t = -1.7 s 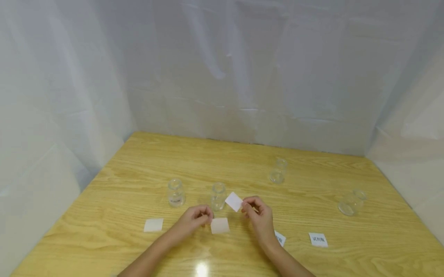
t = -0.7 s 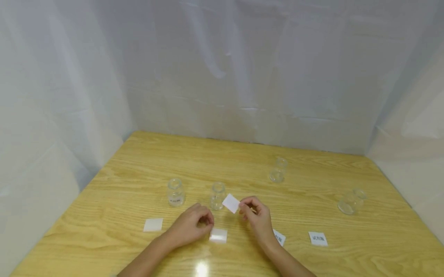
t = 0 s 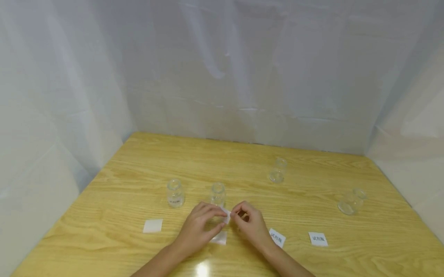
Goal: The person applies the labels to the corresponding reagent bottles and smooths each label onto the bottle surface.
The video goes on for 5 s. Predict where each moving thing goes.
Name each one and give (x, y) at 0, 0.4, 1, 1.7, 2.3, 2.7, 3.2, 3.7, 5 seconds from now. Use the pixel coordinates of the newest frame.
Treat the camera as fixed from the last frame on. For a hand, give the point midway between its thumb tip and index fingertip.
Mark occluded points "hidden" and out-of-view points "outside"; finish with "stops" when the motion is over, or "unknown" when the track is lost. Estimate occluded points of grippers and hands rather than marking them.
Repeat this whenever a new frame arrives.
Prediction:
white printed label: (226, 215) (227, 217) (227, 213) (222, 210) (218, 209) (217, 206) stops
left hand: (220, 218) (221, 220) (215, 211) (210, 208) (204, 198) (206, 196) stops
right hand: (225, 212) (221, 214) (228, 206) (223, 207) (219, 205) (219, 203) (219, 203) (218, 203) (219, 198)

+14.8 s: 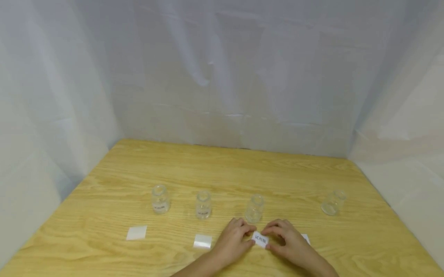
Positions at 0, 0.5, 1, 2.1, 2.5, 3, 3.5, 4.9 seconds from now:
white printed label: (260, 239) (260, 240) (260, 240) (265, 232) (266, 233) (267, 233) (267, 233) (263, 229)
right hand: (256, 235) (255, 235) (253, 236) (260, 223) (260, 222) (260, 222) (260, 223) (260, 226)

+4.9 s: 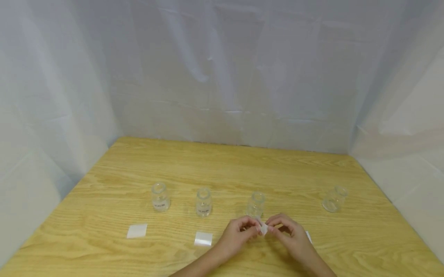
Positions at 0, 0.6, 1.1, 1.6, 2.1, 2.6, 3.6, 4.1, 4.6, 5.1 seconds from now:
white printed label: (264, 227) (267, 221) (273, 213) (275, 212) (273, 213) (271, 215) (265, 229) (263, 222) (261, 224) (259, 221)
glossy label backing paper: (260, 225) (256, 220) (252, 217) (262, 243) stops
left hand: (254, 225) (242, 213) (239, 213) (248, 232) (245, 234) (251, 226) (257, 228) (249, 220) (249, 219) (244, 209)
right hand: (261, 224) (267, 219) (273, 211) (275, 211) (273, 212) (272, 214) (261, 225) (265, 217) (261, 222) (259, 218)

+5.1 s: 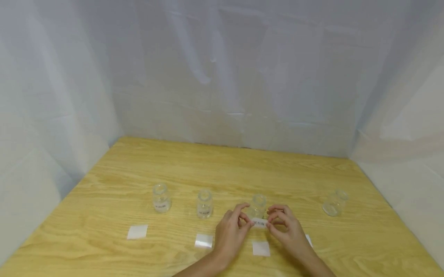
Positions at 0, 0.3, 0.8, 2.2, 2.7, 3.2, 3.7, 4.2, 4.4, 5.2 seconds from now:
right hand: (260, 221) (258, 219) (257, 216) (256, 214) (258, 212) (257, 210) stops

